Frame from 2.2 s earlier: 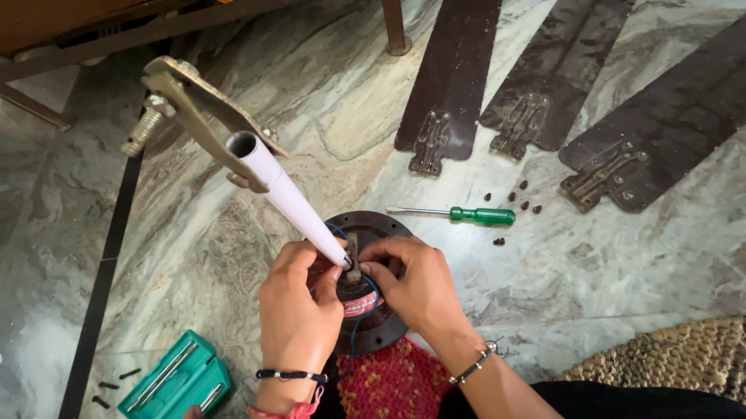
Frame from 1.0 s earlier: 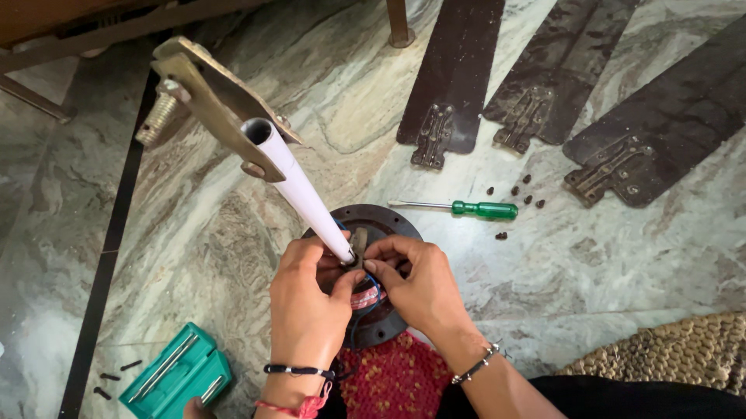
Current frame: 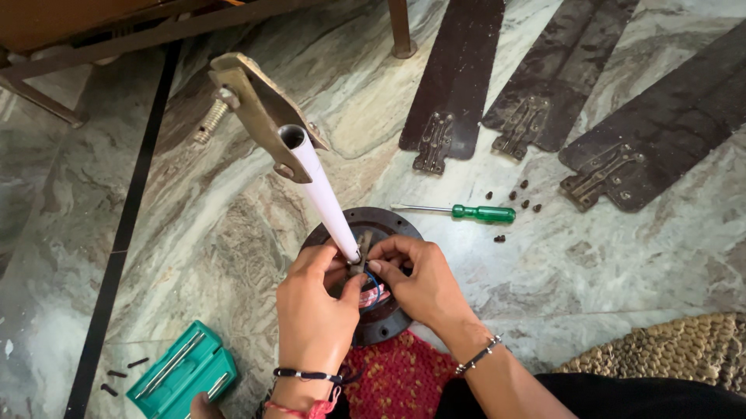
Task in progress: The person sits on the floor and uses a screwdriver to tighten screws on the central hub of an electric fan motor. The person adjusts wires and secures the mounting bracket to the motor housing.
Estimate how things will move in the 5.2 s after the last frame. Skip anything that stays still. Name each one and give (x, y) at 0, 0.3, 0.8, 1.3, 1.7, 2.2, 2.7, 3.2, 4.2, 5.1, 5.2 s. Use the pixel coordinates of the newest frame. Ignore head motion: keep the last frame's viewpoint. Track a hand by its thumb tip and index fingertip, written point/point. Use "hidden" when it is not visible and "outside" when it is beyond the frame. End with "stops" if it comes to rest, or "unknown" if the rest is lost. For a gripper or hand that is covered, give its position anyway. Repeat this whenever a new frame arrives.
green-handled screwdriver: (460, 212) (460, 212) (460, 212) (460, 212) (460, 212) (458, 210) (454, 211) (450, 248) (450, 259) stops
right hand: (374, 266)/(372, 260) (375, 265)/(373, 259) (373, 265)/(373, 259) (373, 265)/(375, 257) (373, 263)/(374, 254) (452, 213)/(442, 189) (465, 222)/(455, 206) (442, 259)/(449, 251) (443, 265)/(451, 266) (442, 261)/(460, 276) (443, 272)/(457, 271)

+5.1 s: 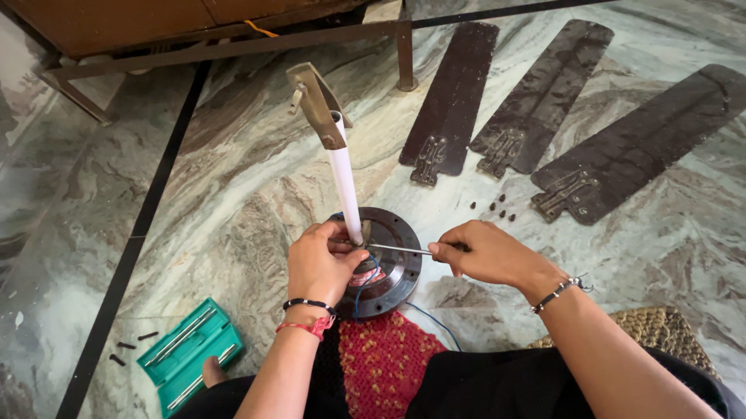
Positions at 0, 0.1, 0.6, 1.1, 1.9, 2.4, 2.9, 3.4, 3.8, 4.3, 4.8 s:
right hand: (431, 248)/(443, 264) (431, 258)/(441, 260) (423, 254)/(437, 269) (428, 270)/(436, 251) (426, 266)/(430, 254) (436, 272)/(422, 245) (431, 268)/(417, 250) (444, 261)/(434, 237) (434, 262)/(440, 240) (439, 258)/(436, 248) (448, 267)/(439, 242)

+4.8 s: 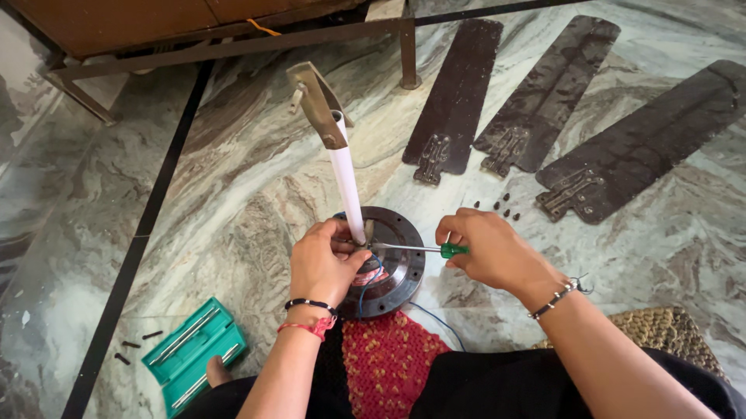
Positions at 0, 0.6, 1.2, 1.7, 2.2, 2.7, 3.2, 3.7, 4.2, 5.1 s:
green-handled screwdriver: (444, 250) (442, 247) (442, 252) (443, 243) (443, 248) (444, 245) (444, 249) (442, 241) (442, 234) (442, 253)
right hand: (451, 268)/(443, 242) (434, 262)/(441, 243) (452, 265)/(437, 248) (447, 253)/(452, 233) (452, 259)/(445, 246) (451, 253)/(448, 235) (447, 261)/(438, 241) (454, 247)/(453, 234) (443, 243)/(451, 232) (443, 266)/(454, 242)

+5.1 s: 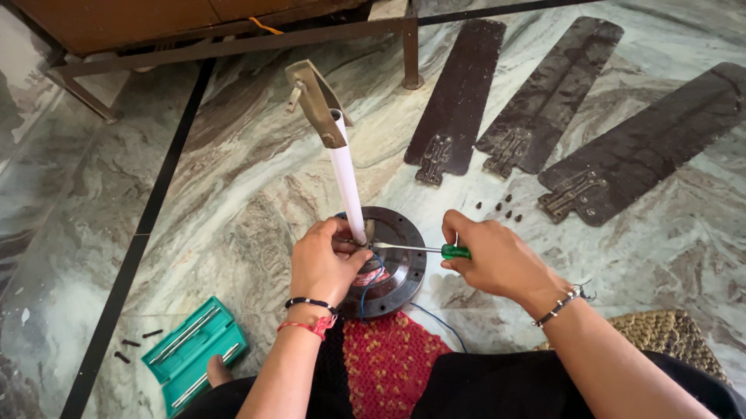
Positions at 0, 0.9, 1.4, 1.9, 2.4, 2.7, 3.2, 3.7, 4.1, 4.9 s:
left hand: (368, 254)/(354, 234) (369, 253)/(354, 233) (370, 253)/(355, 234) (370, 254)/(357, 235) (371, 261)/(354, 231) (422, 277)/(418, 287) (454, 252)/(457, 264) (454, 258)/(454, 269) (458, 255)/(464, 271) (450, 247)/(455, 256)
right hand: (445, 265)/(457, 241) (441, 261)/(449, 242) (437, 266)/(437, 249) (449, 272)/(436, 247) (451, 271)/(444, 250) (451, 268)/(442, 247) (459, 257)/(432, 220) (478, 267)/(478, 257) (470, 275)/(477, 248) (471, 270)/(475, 240)

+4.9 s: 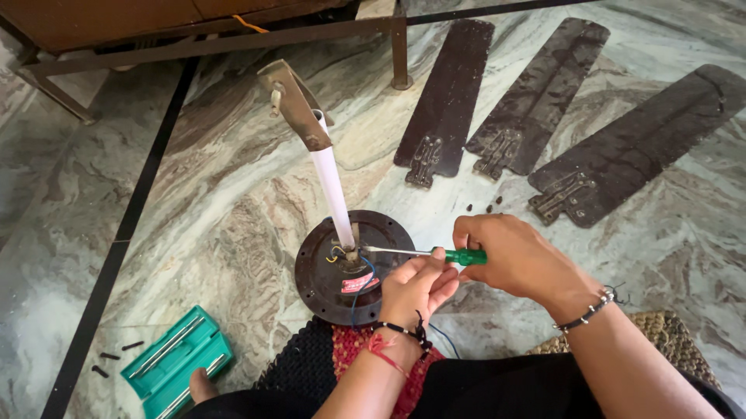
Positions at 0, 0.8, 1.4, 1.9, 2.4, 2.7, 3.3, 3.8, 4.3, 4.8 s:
green-handled screwdriver: (437, 254) (436, 251) (437, 252) (436, 253) (448, 234) (442, 234) (440, 239) (439, 242) stops
left hand: (439, 252)/(444, 261) (431, 248)/(438, 258) (431, 253)/(438, 250) (432, 253)/(441, 254) (386, 265)/(341, 258) (376, 260)/(344, 224) (365, 259)/(350, 229) stops
right hand: (460, 276)/(464, 245) (459, 273)/(468, 240) (454, 264)/(461, 245) (450, 265)/(459, 250) (462, 237)/(461, 227) (455, 238)/(456, 231) (452, 241)/(453, 236) (450, 243)/(453, 239) (453, 245)/(453, 246) (448, 237)/(461, 257)

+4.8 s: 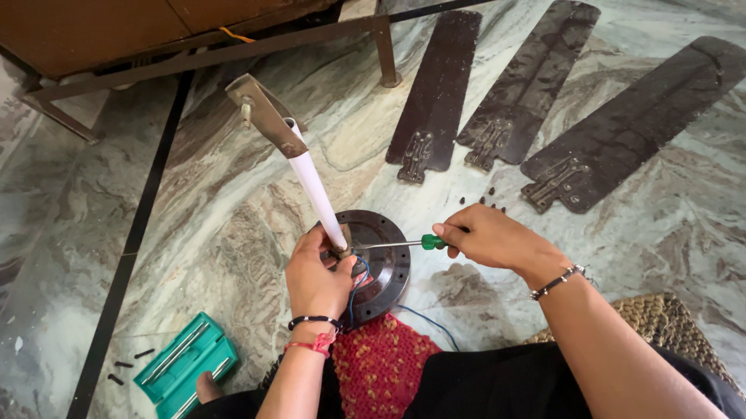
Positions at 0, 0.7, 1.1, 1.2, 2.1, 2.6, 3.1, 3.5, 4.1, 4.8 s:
left hand: (353, 258)/(339, 227) (353, 259)/(339, 227) (353, 258)/(340, 226) (353, 258)/(341, 225) (353, 259)/(342, 226) (353, 259)/(341, 227) (353, 258)/(341, 228) (354, 259)/(342, 228) (398, 250)/(405, 222) (403, 247)/(407, 245)
right hand: (434, 231)/(449, 252) (435, 245)/(442, 247) (425, 238)/(440, 249) (427, 241)/(433, 242) (428, 255)/(430, 236) (425, 255)/(425, 235) (413, 253)/(410, 252) (418, 256)/(414, 243) (419, 254)/(414, 233) (453, 257)/(448, 242)

